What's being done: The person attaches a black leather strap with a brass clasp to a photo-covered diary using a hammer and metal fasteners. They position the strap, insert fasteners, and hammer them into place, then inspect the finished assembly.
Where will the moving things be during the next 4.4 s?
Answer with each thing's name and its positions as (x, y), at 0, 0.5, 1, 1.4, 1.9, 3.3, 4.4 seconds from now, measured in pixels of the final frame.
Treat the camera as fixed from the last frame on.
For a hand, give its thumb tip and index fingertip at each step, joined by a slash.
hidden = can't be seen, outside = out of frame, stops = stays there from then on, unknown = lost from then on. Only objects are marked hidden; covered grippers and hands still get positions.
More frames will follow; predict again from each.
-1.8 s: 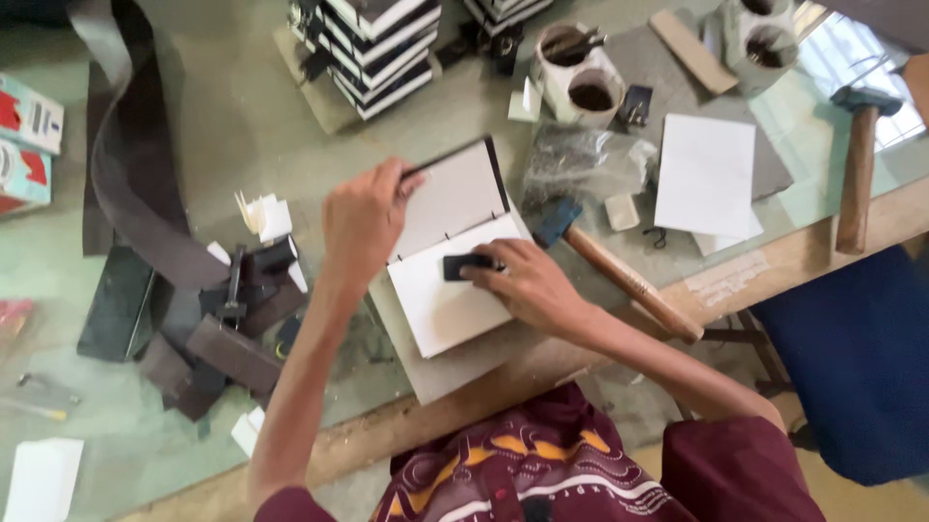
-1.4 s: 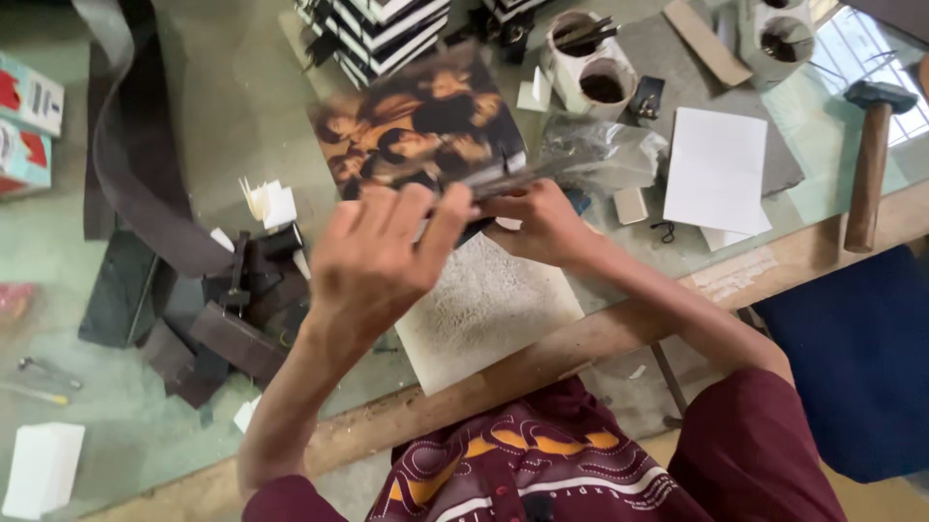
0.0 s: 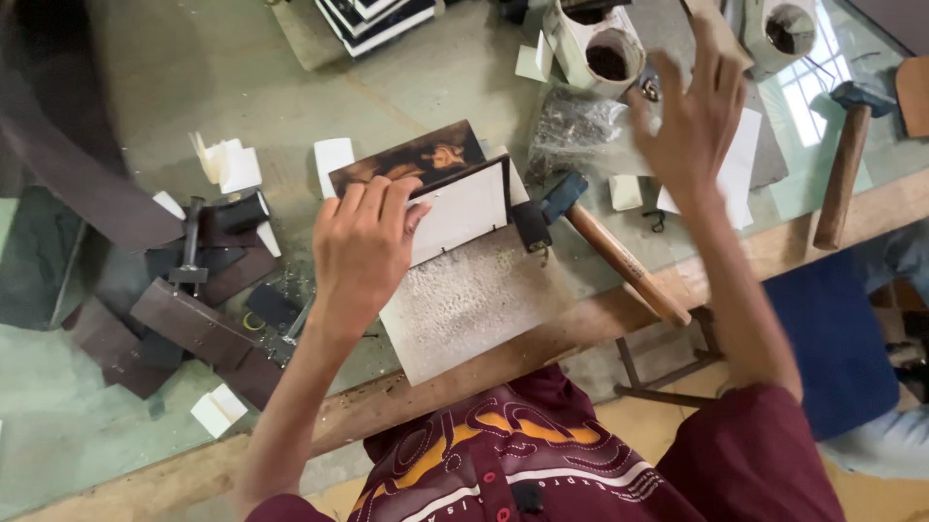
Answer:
photo-covered ring diary: (433, 196) (439, 193) (433, 191) (432, 188) (421, 189) (430, 177) (416, 181)
left hand: (430, 208)/(412, 184) (436, 213)/(414, 174) (437, 209)/(415, 173) (435, 208)/(415, 171) (426, 207)/(406, 173) (435, 203)/(416, 164) (434, 206)/(414, 168)
right hand: (642, 104)/(653, 72) (626, 76)/(617, 64) (632, 47)/(624, 40) (512, 244)/(506, 240) (487, 266)/(482, 255) (648, 54)/(649, 45) (458, 190)/(463, 175)

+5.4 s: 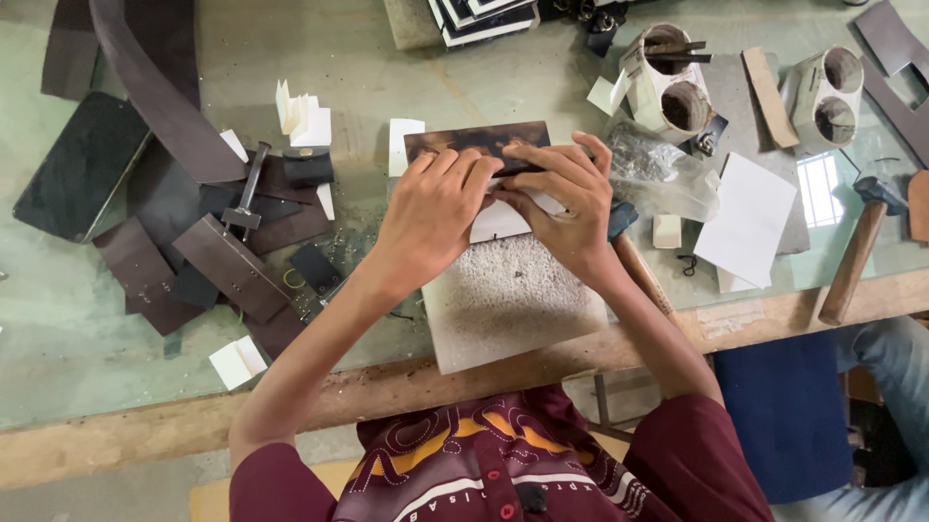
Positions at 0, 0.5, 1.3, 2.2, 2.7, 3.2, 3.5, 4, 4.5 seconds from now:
photo-covered ring diary: (486, 177) (483, 176) (484, 178) (475, 176) (477, 180) (449, 191) (431, 178) (420, 191) (420, 191)
black leather strap with brass clasp: (575, 237) (575, 237) (575, 237) (575, 237) (575, 237) (575, 237) (575, 237) (557, 238) (461, 287)
left hand: (474, 201)/(490, 163) (460, 218)/(492, 172) (489, 198)/(496, 179) (495, 208)/(500, 192) (484, 224)/(498, 197) (446, 287)/(453, 271) (437, 295)/(441, 269) (447, 288)/(442, 275) (435, 280)/(433, 264)
right hand: (500, 196)/(510, 186) (514, 197)/(533, 183) (522, 289)/(512, 280) (518, 212)/(530, 199) (526, 212)/(528, 190) (484, 294)/(472, 276) (504, 297)/(508, 273) (554, 265)/(578, 244) (458, 314)/(468, 271)

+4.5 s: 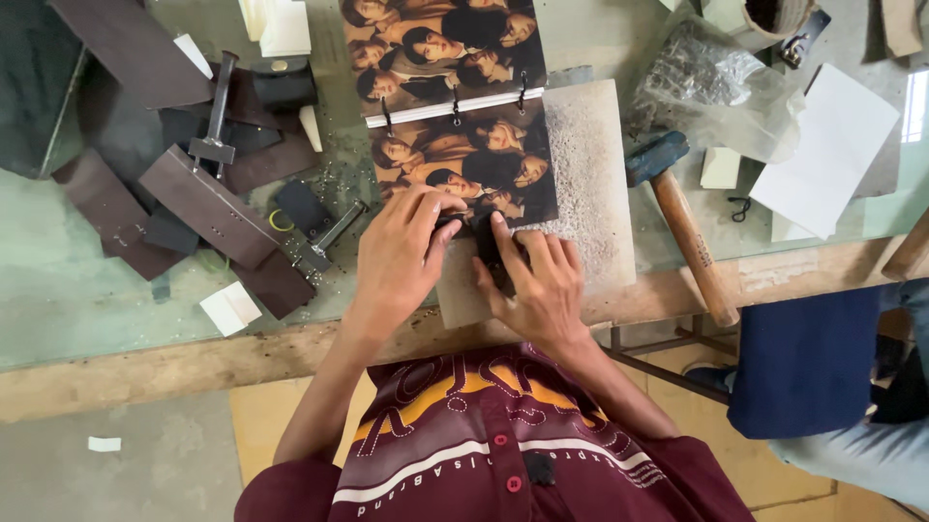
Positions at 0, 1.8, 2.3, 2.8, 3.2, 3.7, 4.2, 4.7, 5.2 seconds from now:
left hand: (457, 223)/(456, 205) (463, 258)/(473, 210) (464, 261)/(466, 218) (458, 262)/(464, 227) (460, 261)/(467, 225) (463, 266)/(470, 229) (465, 273)/(467, 235) (470, 268)/(473, 233) (503, 267)/(487, 222)

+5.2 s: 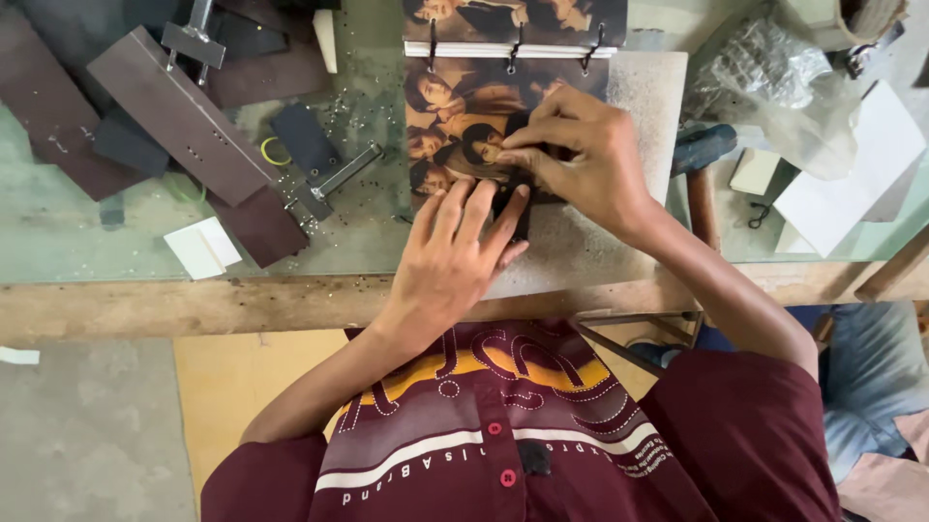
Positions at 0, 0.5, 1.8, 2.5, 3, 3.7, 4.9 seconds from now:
photo-covered ring diary: (508, 84) (508, 84) (508, 84) (508, 84) (500, 103) (458, 120) (472, 132)
black leather strap with brass clasp: (514, 210) (515, 197) (519, 202) (519, 204) (505, 201) (476, 212) (499, 226)
left hand: (524, 244)/(518, 191) (520, 232)/(515, 187) (502, 235)/(516, 202) (502, 232)/(510, 200) (436, 150)/(387, 100) (389, 154)/(379, 133) (471, 235)/(495, 204)
right hand: (515, 155)/(508, 137) (547, 172)/(536, 161) (563, 166)/(550, 160) (538, 182)/(538, 171) (536, 178)/(529, 155) (500, 167)/(502, 158) (537, 155)/(546, 148)

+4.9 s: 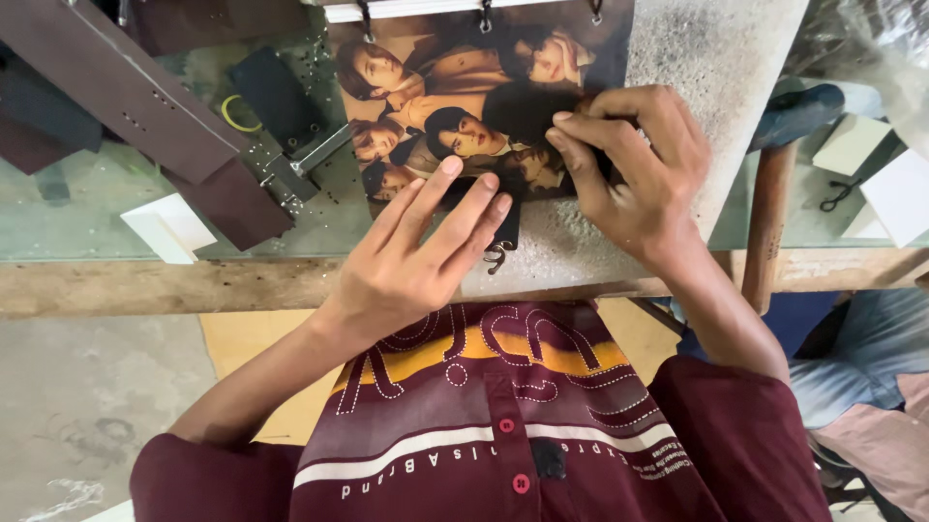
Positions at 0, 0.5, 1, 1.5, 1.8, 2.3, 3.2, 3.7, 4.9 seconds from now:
black leather strap with brass clasp: (502, 220) (506, 224) (512, 220) (519, 213) (517, 213) (490, 191) (489, 193) (495, 189) (509, 208)
small brass rivet cap: hidden hidden hidden hidden hidden hidden hidden (527, 159) (528, 178)
left hand: (468, 229)/(498, 194) (500, 207)/(516, 177) (514, 188)/(515, 177) (497, 185)/(528, 123) (498, 175)/(514, 151) (509, 211)/(502, 165) (511, 233)/(495, 174) (470, 217)/(477, 164) (499, 250)/(490, 195)
right hand: (555, 131)/(566, 124) (558, 131)/(571, 121) (561, 126)/(573, 115) (560, 124)/(574, 118) (560, 124)/(566, 108) (556, 125)/(560, 112) (558, 133)/(561, 123) (539, 166)/(540, 153) (554, 155)/(545, 152)

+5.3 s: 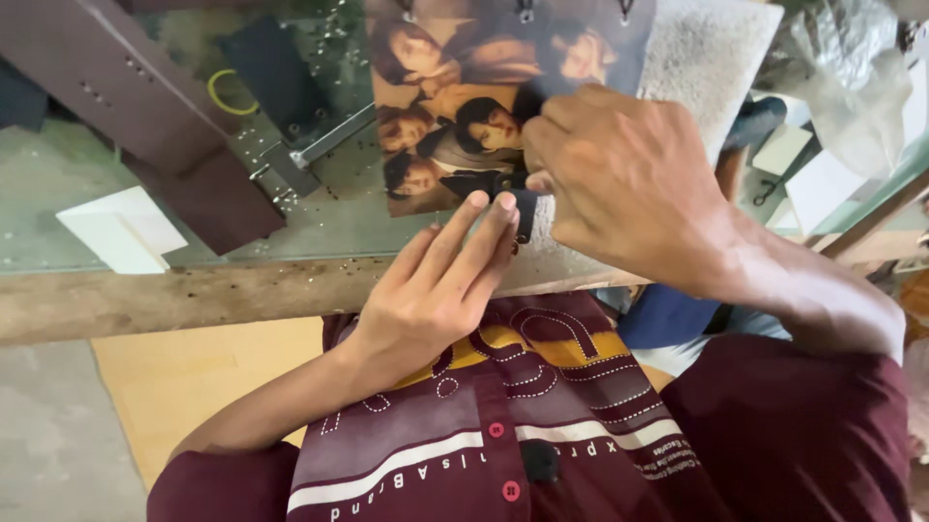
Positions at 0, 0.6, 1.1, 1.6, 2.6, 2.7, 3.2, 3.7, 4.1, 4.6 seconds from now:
photo-covered ring diary: (505, 96) (505, 96) (505, 96) (505, 96) (505, 96) (505, 96) (505, 96) (488, 88) (483, 65) (478, 59)
black leather strap with brass clasp: (518, 212) (517, 208) (509, 209) (519, 209) (515, 211) (513, 208) (514, 207) (496, 212) (493, 194) (487, 201)
left hand: (480, 257)/(502, 216) (491, 245)/(497, 211) (485, 243)/(490, 210) (480, 253)/(499, 210) (478, 246)/(497, 211) (481, 246)/(497, 209) (482, 244)/(499, 210) (439, 241)/(442, 209) (499, 265)/(494, 194) (499, 253)/(491, 183)
right hand: (543, 184)/(562, 161) (562, 178)/(558, 164) (542, 185)/(538, 170) (561, 154)/(560, 150) (540, 170)/(539, 160) (536, 175)/(539, 159) (539, 189)/(535, 170) (551, 205)/(553, 182) (552, 209)/(554, 176) (724, 205)/(764, 191)

